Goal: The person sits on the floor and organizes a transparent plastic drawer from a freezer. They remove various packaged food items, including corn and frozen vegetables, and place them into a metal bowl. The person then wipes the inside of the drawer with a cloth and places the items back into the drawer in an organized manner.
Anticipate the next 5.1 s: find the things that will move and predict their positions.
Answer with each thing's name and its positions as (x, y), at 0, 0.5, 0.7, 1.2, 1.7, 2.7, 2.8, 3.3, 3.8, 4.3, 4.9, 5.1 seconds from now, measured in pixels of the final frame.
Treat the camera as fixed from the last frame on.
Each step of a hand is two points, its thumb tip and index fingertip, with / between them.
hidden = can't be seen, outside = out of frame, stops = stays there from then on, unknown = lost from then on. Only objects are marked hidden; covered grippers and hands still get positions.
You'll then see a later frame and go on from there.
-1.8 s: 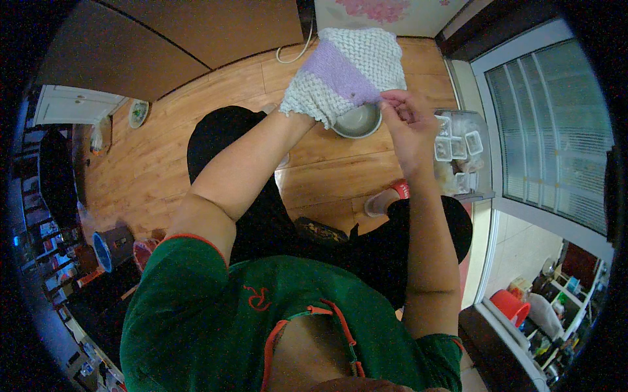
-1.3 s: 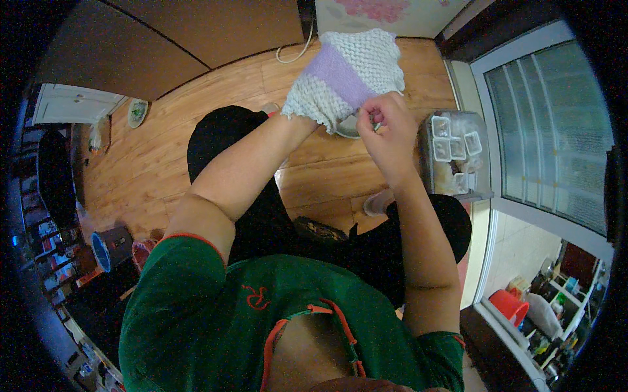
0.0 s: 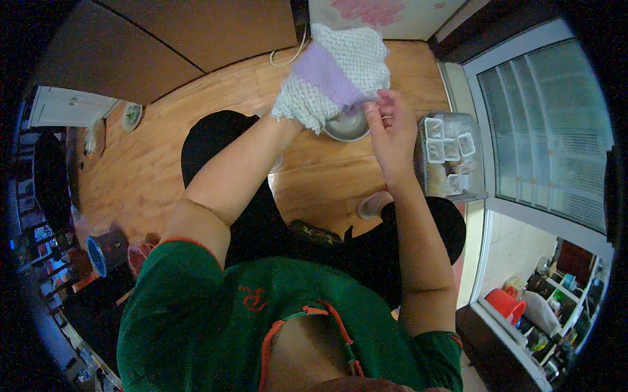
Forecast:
white and purple knitted cloth: (332, 76) (342, 98) (355, 90) (377, 96) (394, 139) (383, 125) (384, 125) (382, 121) (383, 121) (384, 121) (324, 89) (339, 104)
left hand: (372, 78)/(376, 60) (374, 81)/(387, 78) (355, 58)/(369, 72) (361, 73)/(364, 77) (420, 126)/(440, 116) (426, 228)/(445, 199) (426, 229)/(446, 200) (428, 240)/(444, 209) (443, 219)/(452, 183) (383, 105)/(386, 87) (326, 76)/(318, 75) (341, 94)/(335, 95)
right hand: (367, 107)/(378, 96) (373, 104)/(383, 100) (408, 96)/(409, 95) (405, 96)/(407, 94) (396, 97)/(397, 93) (396, 98)/(401, 95) (397, 98)/(401, 95) (393, 97)/(397, 93) (393, 96)/(397, 92) (397, 100)/(402, 89) (444, 161)/(442, 162) (438, 162)/(440, 163)

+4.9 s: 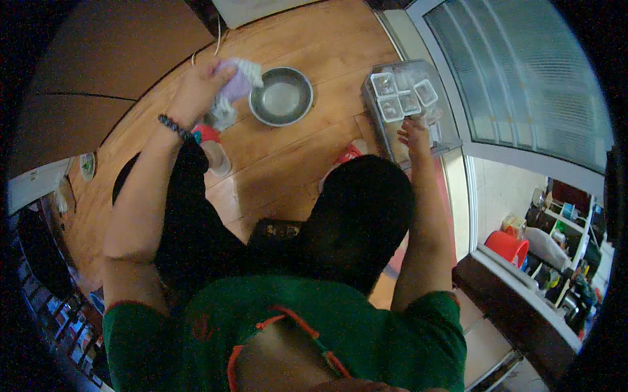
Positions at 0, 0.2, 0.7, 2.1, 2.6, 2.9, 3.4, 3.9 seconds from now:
white and purple knitted cloth: (234, 86) (254, 97) (267, 99) (275, 102) (272, 101) (276, 104) stops
small white plastic food tray: (391, 108) (391, 108) (398, 105) (327, 100) hidden hidden hidden hidden
small white plastic food tray: (384, 84) (384, 84) (384, 84) (362, 88) (342, 86) (342, 86) (342, 86) hidden
small white plastic food tray: (409, 102) (409, 102) (409, 102) (409, 102) (409, 102) (408, 102) (382, 83) (358, 73)
left hand: (230, 72)/(224, 73) (252, 85)/(248, 88) (266, 92)/(265, 90) (272, 100)/(273, 94) (269, 100)/(270, 93) (272, 103)/(273, 97) stops
right hand: (405, 120)/(404, 121) (400, 120)/(404, 121) (401, 119)/(410, 119) (365, 102)/(369, 97) (377, 105)/(380, 102) (406, 112)/(407, 111) (380, 101)/(380, 100) (367, 103)/(369, 100)

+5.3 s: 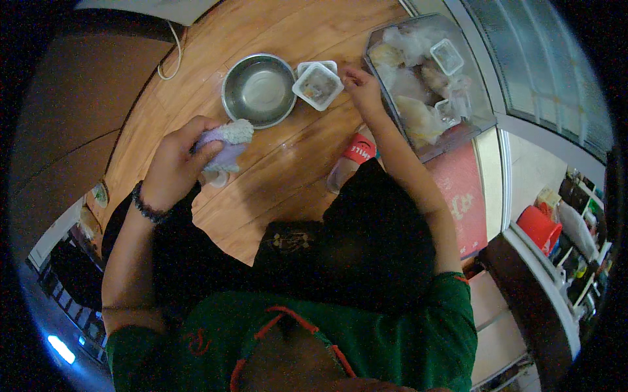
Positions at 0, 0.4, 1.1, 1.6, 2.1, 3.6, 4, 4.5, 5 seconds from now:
white and purple knitted cloth: (225, 144) (224, 142) (229, 142) (229, 143) (230, 142) (219, 153) (214, 153) (219, 141) (219, 125)
small white plastic food tray: (446, 57) (446, 57) (446, 57) (444, 62) (344, 72) (208, 165) (196, 162) (201, 157) (206, 143)
left hand: (218, 146)/(219, 134) (218, 146)/(220, 131) (220, 145)/(223, 132) (220, 145)/(222, 132) (223, 144)/(224, 129) (247, 136)/(247, 113) (231, 114)/(236, 102) (232, 126)/(237, 108) (220, 104)/(227, 100)
right hand: (343, 77)/(345, 70) (414, 77)/(416, 73) (454, 84)/(455, 85) (449, 75)/(451, 73) (369, 85)/(359, 71) (282, 126)/(271, 110) (270, 119)/(264, 112) (272, 118)/(263, 109) (271, 113)/(271, 95)

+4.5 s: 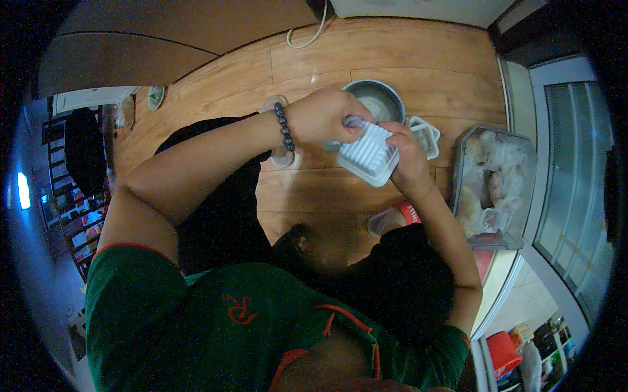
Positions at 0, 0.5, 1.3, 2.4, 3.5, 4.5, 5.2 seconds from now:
white and purple knitted cloth: (337, 137) (344, 124) (335, 130) (334, 133) (341, 140) (344, 143) (359, 145)
small white plastic food tray: (370, 153) (378, 146) (379, 144) (423, 142) stops
small white plastic food trays, nested: (494, 220) (494, 220) (494, 220) (494, 220) (494, 220) (503, 223) (508, 223)
left hand: (357, 134)/(366, 122) (358, 110)/(362, 109) (362, 138)/(373, 123) (346, 137)/(341, 128) (340, 131)/(349, 129) (345, 133)/(354, 131) (362, 136)/(371, 134)
right hand: (385, 148)/(386, 138) (388, 144)/(398, 132) (385, 142)/(403, 122) (431, 150)/(431, 147) (483, 208)/(489, 210) (508, 214)/(510, 223) (512, 210)/(506, 210)

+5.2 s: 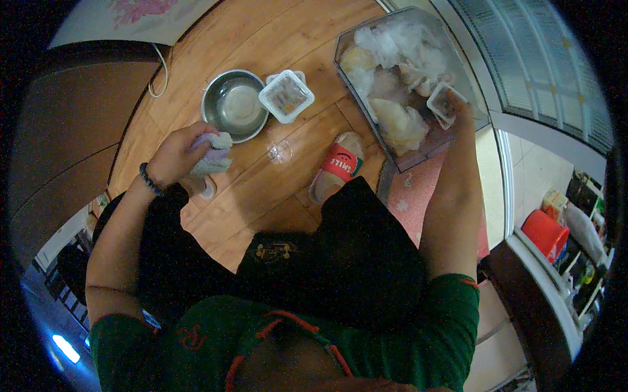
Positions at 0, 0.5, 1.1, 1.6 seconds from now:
white and purple knitted cloth: (212, 152) (214, 161) (205, 169) (266, 167)
small white plastic food trays, nested: (446, 105) (427, 103) (427, 97) (368, 76)
left hand: (207, 143)/(216, 135) (209, 155)/(216, 144) (202, 163)/(206, 158) (259, 147)/(269, 153)
right hand: (449, 89)/(444, 93) (428, 94)/(422, 94) (428, 97)/(429, 93) (386, 72)/(380, 68)

